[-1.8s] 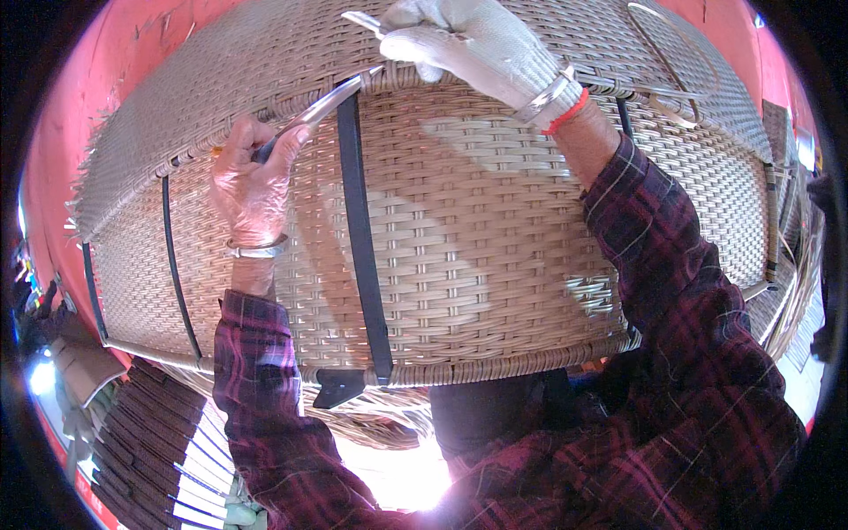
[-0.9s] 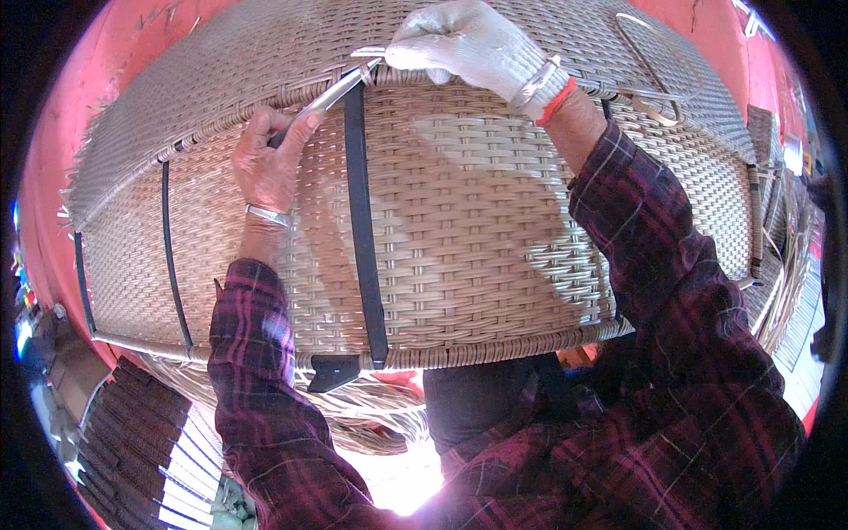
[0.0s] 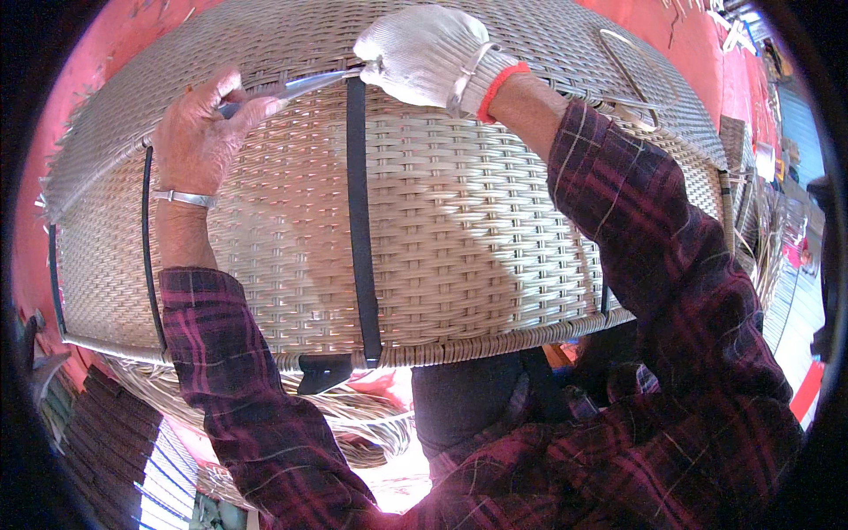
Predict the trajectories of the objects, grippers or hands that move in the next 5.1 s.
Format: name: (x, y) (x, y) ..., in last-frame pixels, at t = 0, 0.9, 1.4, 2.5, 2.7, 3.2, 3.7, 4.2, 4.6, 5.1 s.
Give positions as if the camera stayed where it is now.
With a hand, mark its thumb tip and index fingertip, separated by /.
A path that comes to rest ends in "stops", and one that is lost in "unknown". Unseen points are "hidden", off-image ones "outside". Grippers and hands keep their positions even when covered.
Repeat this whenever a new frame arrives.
large woven rattan panel: (417, 166) (417, 166) (417, 166) (466, 159) (468, 160) (428, 156) (410, 159) (394, 172) (404, 172) (484, 147)
pointed metal weaving tool: (289, 90) (210, 67) (304, 55) (66, 262) (62, 353) (346, 68) (354, 80) (382, 59) (395, 95) (98, 230)
long rattan strip: (358, 70) (545, 80) (536, 84) (186, 159) (180, 175) (227, 113) (199, 132) (185, 125) (206, 96) (209, 131)
left hand: (274, 103)/(245, 102) (230, 76)/(225, 100) (327, 104)/(323, 93) (80, 260)/(71, 268) (67, 351)/(61, 356) (315, 92)/(320, 60) (306, 100)/(317, 69) (369, 97)/(340, 92) (375, 127)/(354, 115) (98, 246)/(88, 233)
right hand: (372, 68)/(379, 62) (330, 66)/(327, 64) (339, 111)/(327, 80) (585, 156)/(571, 171) (590, 162)/(576, 162) (586, 104)/(604, 84) (597, 97)/(596, 69) (597, 102)/(579, 64) (604, 112)/(592, 77) (582, 99)/(574, 66)

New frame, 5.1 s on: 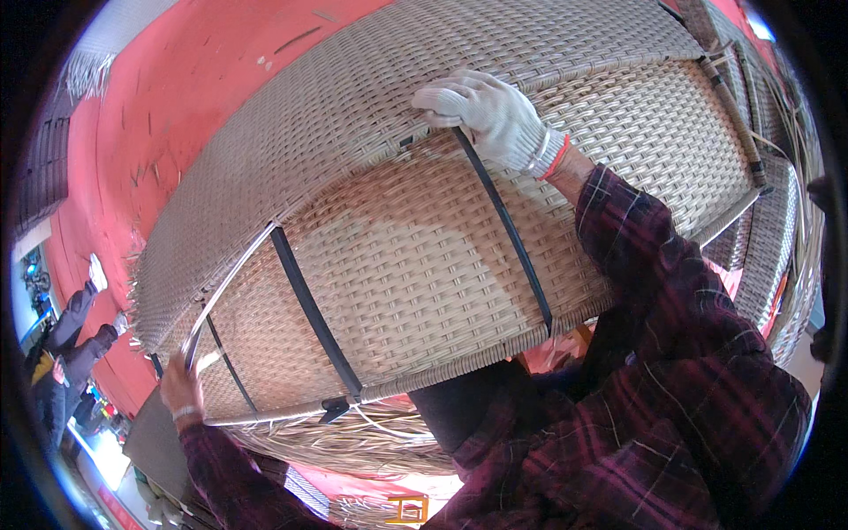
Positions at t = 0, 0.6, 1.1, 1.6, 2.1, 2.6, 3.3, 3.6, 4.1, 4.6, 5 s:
large woven rattan panel: (384, 219) (386, 225) (371, 229) (359, 239) (358, 269) (398, 258) (404, 305) (404, 302) (389, 350) (405, 336) (405, 336)
pointed metal weaving tool: (191, 352) (200, 416) (242, 384) (299, 383) (309, 381) (370, 381) (445, 406) (462, 414) (467, 437) (301, 349) (323, 387)
long rattan strip: (232, 274) (226, 311) (223, 298) (320, 408) (320, 408) (320, 408) (320, 408) (320, 408) (320, 408) (328, 348) (434, 301)
left hand: (194, 362)/(184, 356) (209, 426)/(195, 420) (241, 404)/(233, 389) (295, 403)/(286, 389) (305, 398)/(297, 398) (370, 398)/(349, 404) (443, 415)/(425, 422) (441, 425)/(435, 425) (435, 448)/(431, 443) (322, 382)/(307, 375) (331, 407)/(327, 405)
right hand: (457, 110)/(418, 95) (469, 117)/(442, 77) (425, 300)/(416, 259) (467, 343)/(453, 330) (479, 324)/(462, 318) (568, 244)/(548, 232) (640, 249)/(622, 240) (650, 256)/(628, 246) (370, 259)/(340, 269) (341, 341)/(334, 332) (481, 290)/(498, 254)

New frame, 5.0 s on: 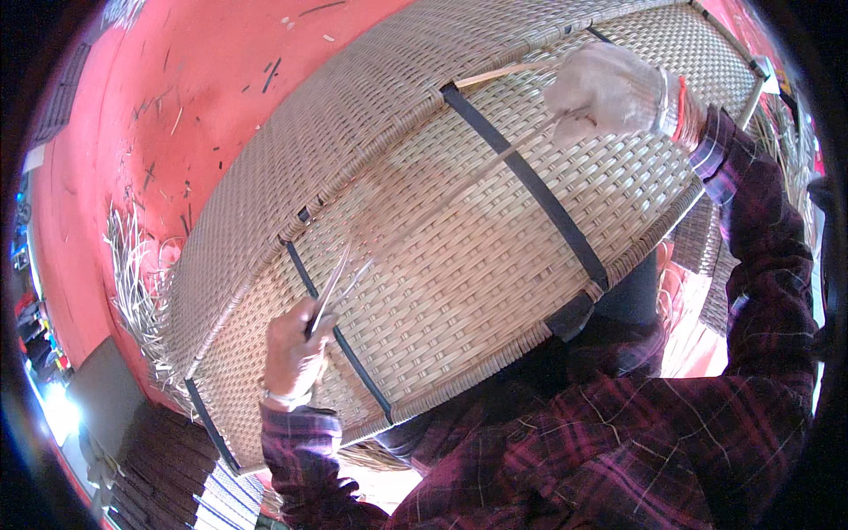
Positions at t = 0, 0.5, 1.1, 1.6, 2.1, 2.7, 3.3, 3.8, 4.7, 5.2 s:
pointed metal weaving tool: (329, 289) (434, 192) (429, 194) (361, 159) (376, 153) (386, 159) (387, 149) (370, 151) (384, 139) (380, 144)
long rattan strip: (510, 150) (602, 46) (465, 182) (422, 123) (437, 63) (426, 70) (428, 70) (423, 72) (572, 59) (563, 59)
left hand: (334, 319)/(327, 317) (417, 240)/(402, 236) (420, 231)/(412, 226) (367, 189)/(354, 173) (357, 188)/(355, 157) (383, 189)/(377, 167) (378, 186)/(366, 167) (356, 173)/(343, 168) (376, 160)/(356, 161) (373, 165)/(351, 166)
right hand: (562, 132)/(576, 103) (460, 223)/(433, 193) (487, 169)/(478, 162) (448, 119)/(456, 114) (430, 46)/(435, 57) (419, 48)/(428, 60) (419, 50)/(428, 60) (422, 62)/(430, 73) (443, 92)/(446, 87) (440, 94)/(451, 88)

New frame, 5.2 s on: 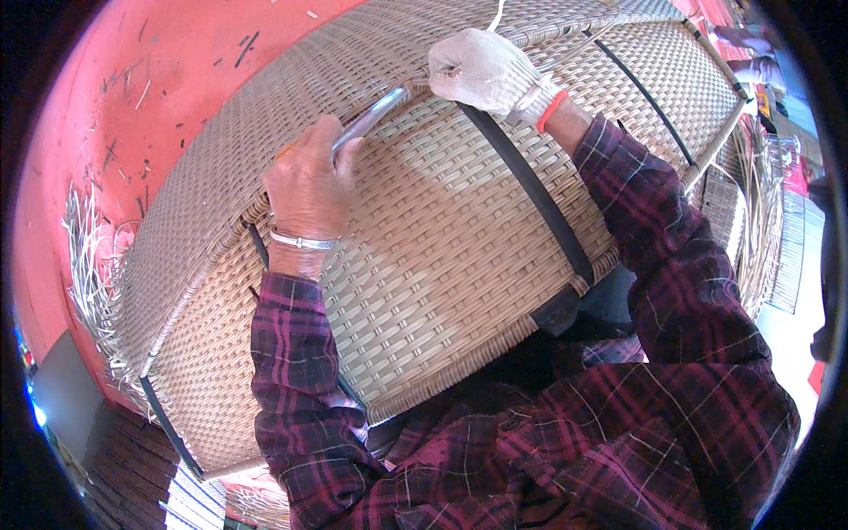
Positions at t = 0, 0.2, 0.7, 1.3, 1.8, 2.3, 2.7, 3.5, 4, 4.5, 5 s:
pointed metal weaving tool: (366, 121) (354, 126) (336, 142) (302, 169) (305, 170) (310, 172) (323, 171) (332, 152) (306, 132) (319, 124) (325, 131)
long rattan strip: (570, 56) (545, 31) (547, 28) (506, 31) (301, 122) (340, 44) (332, 44) (330, 55) (320, 60) (322, 60) (524, 45)
left hand: (355, 143)/(332, 142) (342, 151)/(320, 146) (325, 168)/(302, 167) (294, 197)/(273, 202) (297, 202)/(278, 205) (302, 206)/(281, 209) (315, 198)/(301, 206) (326, 174)/(303, 189) (288, 149)/(269, 144) (299, 132)/(280, 134) (318, 142)/(288, 148)
right hand: (434, 75)/(444, 71) (414, 72)/(423, 69) (408, 61)/(416, 56) (370, 100)/(367, 85) (330, 115)/(334, 113) (340, 37)/(355, 44) (334, 35)/(349, 42) (323, 42)/(338, 50) (321, 44)/(337, 53) (333, 56)/(333, 65) (396, 96)/(410, 92)

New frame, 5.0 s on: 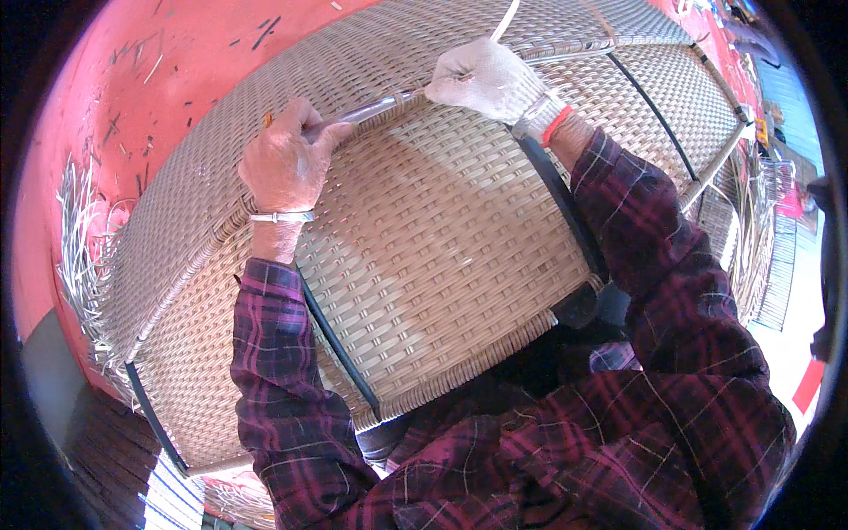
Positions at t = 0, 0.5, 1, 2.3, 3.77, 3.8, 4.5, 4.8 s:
pointed metal weaving tool: (355, 117) (334, 129) (293, 154) (299, 178) (311, 148) (310, 148) (310, 154) (302, 161)
long rattan strip: (556, 57) (540, 60) (545, 57) (353, 52) (526, 60) (526, 61) (539, 53) (516, 61)
left hand: (347, 127)/(314, 129) (327, 145)/(299, 147) (284, 177)/(257, 184) (288, 208)/(263, 213) (309, 160)/(274, 163) (309, 161)/(274, 164) (307, 169)/(275, 169) (302, 177)/(270, 182)
right hand: (430, 91)/(442, 89) (388, 102)/(412, 92) (397, 98)/(406, 87) (338, 54)/(338, 63) (379, 111)/(398, 107) (379, 111)/(397, 107) (376, 109)/(392, 98) (365, 111)/(373, 103)

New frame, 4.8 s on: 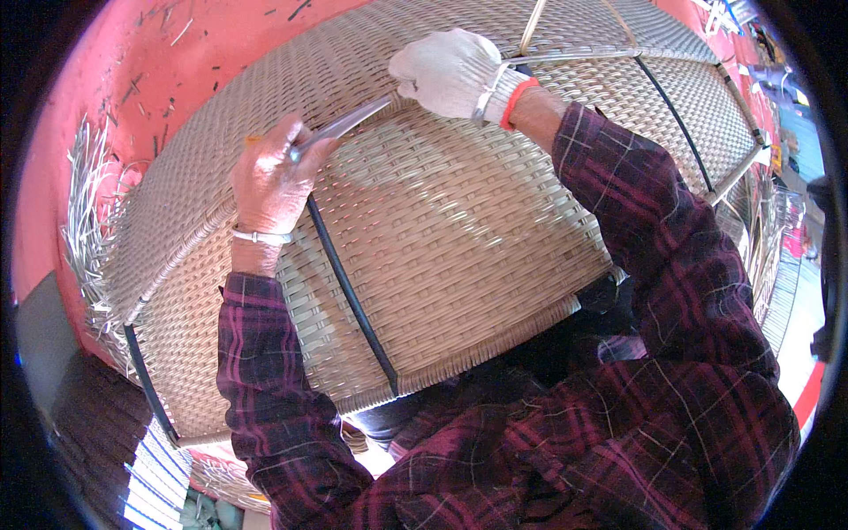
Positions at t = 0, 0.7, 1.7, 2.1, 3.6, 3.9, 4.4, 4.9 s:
pointed metal weaving tool: (338, 127) (311, 144) (268, 123) (280, 167) (283, 176) (281, 167) (287, 190) (288, 188)
long rattan strip: (556, 57) (553, 56) (347, 129) (303, 82) (550, 56) (545, 56) stops
left hand: (335, 142)/(302, 144) (300, 166)/(270, 172) (261, 193)/(255, 195) (272, 196)/(254, 206) (274, 202)/(251, 213) (271, 187)/(249, 193) (273, 217)/(254, 226) (281, 217)/(259, 228)
right hand: (405, 86)/(413, 80) (400, 83)/(401, 82) (233, 237)/(221, 235) (336, 109)/(340, 111) (333, 30)/(342, 47) stops

